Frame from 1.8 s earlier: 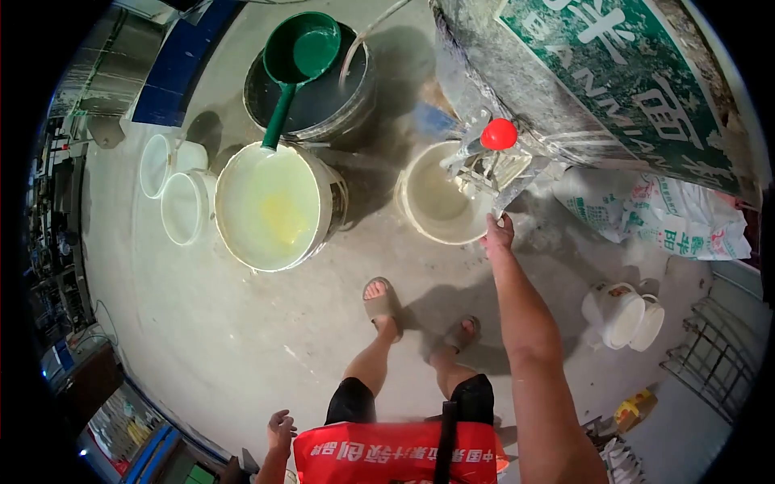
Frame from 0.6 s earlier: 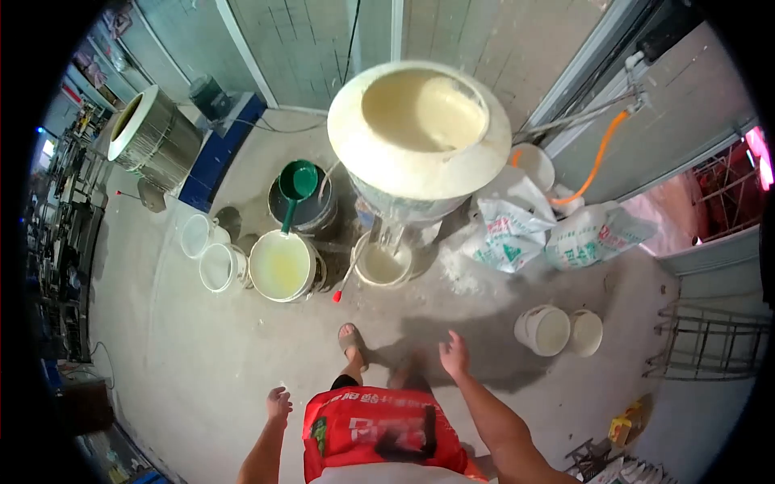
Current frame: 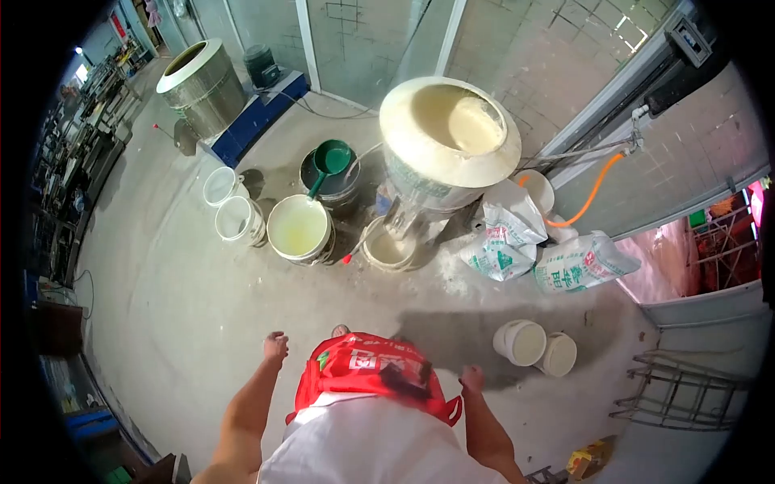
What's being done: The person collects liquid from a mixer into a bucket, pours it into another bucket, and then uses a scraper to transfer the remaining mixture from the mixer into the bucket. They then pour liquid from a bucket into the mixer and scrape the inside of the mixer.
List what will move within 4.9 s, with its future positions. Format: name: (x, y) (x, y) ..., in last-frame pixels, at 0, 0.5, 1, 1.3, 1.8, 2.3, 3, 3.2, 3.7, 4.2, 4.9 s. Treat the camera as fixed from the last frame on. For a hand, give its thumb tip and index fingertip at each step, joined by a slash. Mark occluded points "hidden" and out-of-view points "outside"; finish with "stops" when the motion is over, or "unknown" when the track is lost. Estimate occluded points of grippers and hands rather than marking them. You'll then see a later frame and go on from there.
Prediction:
left hand: (286, 339)/(283, 334) (261, 342)/(260, 337) (263, 335)/(264, 332) (274, 328)/(273, 325) (267, 331)/(267, 328) (258, 328)/(259, 325) stops
right hand: (468, 367)/(471, 365) (452, 353)/(456, 350) (454, 369)/(459, 366) (463, 340)/(463, 341) (453, 365)/(452, 365) (448, 369)/(448, 369) (439, 368)/(440, 367) stops

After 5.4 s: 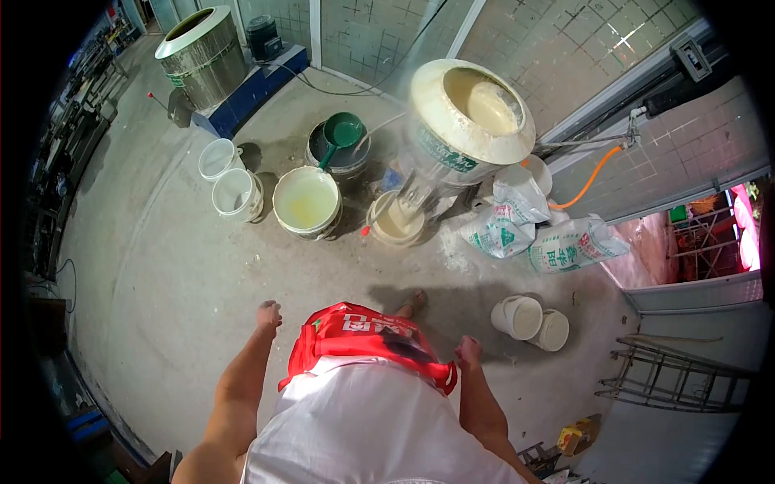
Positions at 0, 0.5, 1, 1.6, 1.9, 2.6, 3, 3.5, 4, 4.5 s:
left hand: (278, 306)/(277, 303) (279, 308)/(277, 305) (286, 326)/(283, 324) (317, 358)/(313, 356) (313, 349)/(309, 346) (316, 338)/(310, 336) (319, 340)/(314, 337) (320, 346)/(315, 343) stops
right hand: (464, 339)/(463, 338) (464, 341)/(463, 340) (472, 323)/(473, 323) (487, 304)/(487, 304) (490, 298)/(489, 299) (492, 296)/(491, 297) (490, 293)/(489, 293) (491, 299)/(490, 298) stops

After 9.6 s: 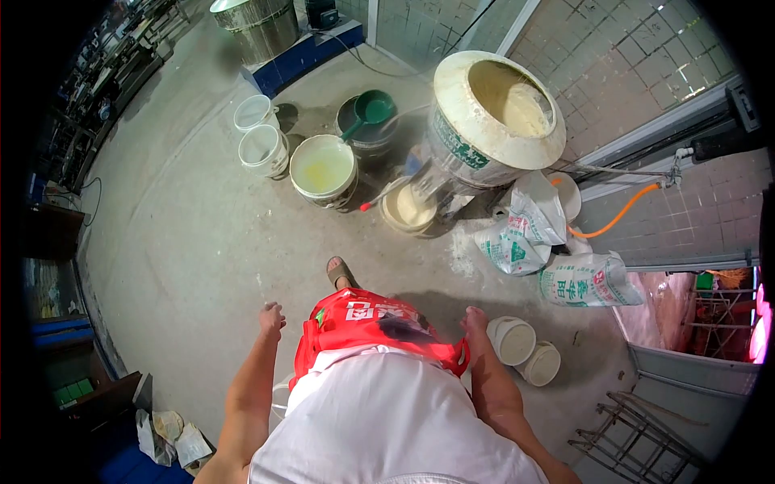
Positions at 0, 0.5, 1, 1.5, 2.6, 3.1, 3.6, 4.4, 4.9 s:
left hand: (279, 306)/(278, 303) (280, 308)/(279, 305) (281, 308)/(279, 305) (281, 309)/(279, 305) (282, 306)/(280, 302) (282, 305)/(280, 302) (282, 305)/(280, 302) (260, 268)/(260, 268) (266, 226)/(267, 227)
right hand: (468, 309)/(468, 307) (467, 310)/(467, 309) (468, 311)/(467, 310) (468, 311)/(468, 310) (469, 308)/(469, 307) (469, 307)/(469, 307) (468, 305)/(467, 304) (427, 251)/(430, 250) (376, 201)/(380, 205)

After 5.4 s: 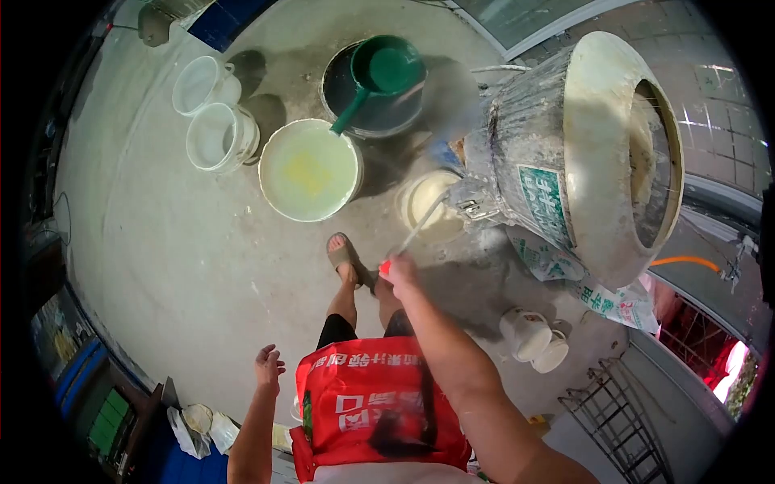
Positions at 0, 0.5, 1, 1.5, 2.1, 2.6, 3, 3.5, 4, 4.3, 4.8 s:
metal lever with red knob: (406, 243) (407, 244) (468, 200) (475, 206) stops
yellow plastic scraper: (304, 173) (304, 173) (304, 173) (304, 173) (304, 173) (314, 145) (456, 284) (431, 252) (429, 211) (425, 204) (423, 215)
left hand: (276, 353)/(276, 346) (279, 345)/(278, 337) (270, 342)/(269, 334) (240, 352)/(240, 346) (222, 330)/(223, 327) (202, 297)/(203, 291) (218, 315)/(217, 307) (253, 307)/(251, 297) (243, 284)/(241, 275) (253, 281)/(250, 271) (249, 279)/(248, 270)
right hand: (393, 256)/(391, 256) (394, 253)/(394, 250) (481, 190)/(487, 193) (375, 234)/(384, 219) (304, 166)/(310, 154) (314, 158)/(320, 141) (456, 297)/(458, 295) (449, 264)/(445, 263) (442, 227)/(438, 223) (446, 216)/(439, 218) (447, 225)/(440, 228)

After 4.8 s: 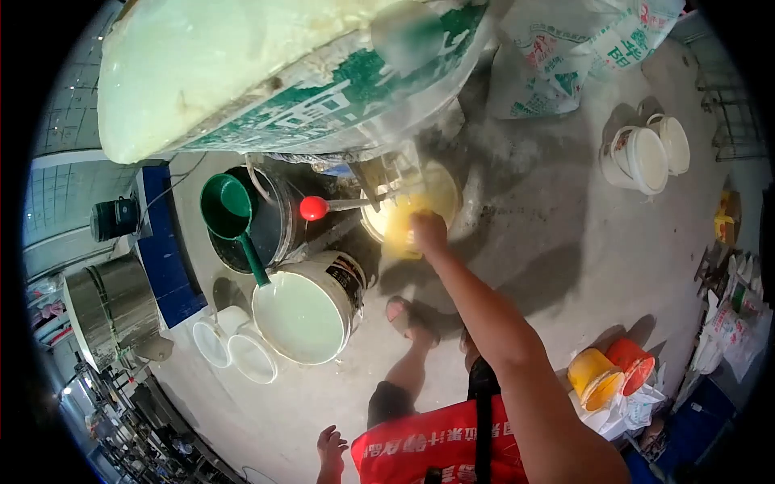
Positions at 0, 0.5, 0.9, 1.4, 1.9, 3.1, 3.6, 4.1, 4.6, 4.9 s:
yellow plastic scraper: (403, 226) (401, 221) (401, 211) (413, 215) (419, 215) (294, 307) stops
left hand: (337, 434)/(335, 427) (335, 433)/(333, 426) (337, 432)/(335, 426) (339, 435)/(337, 429) (344, 438)/(342, 432) (346, 446)/(342, 436) (320, 441)/(317, 433) (285, 415)/(283, 408) (278, 415)/(279, 408) (276, 418)/(275, 410)
right hand: (412, 214)/(415, 223) (409, 218)/(412, 224) (406, 213)/(405, 216) (419, 213)/(417, 214) (424, 211)/(423, 212) (388, 323)/(396, 309) (471, 232)/(482, 227) (476, 195)/(476, 193) (441, 211)/(433, 224) (430, 208)/(427, 219)

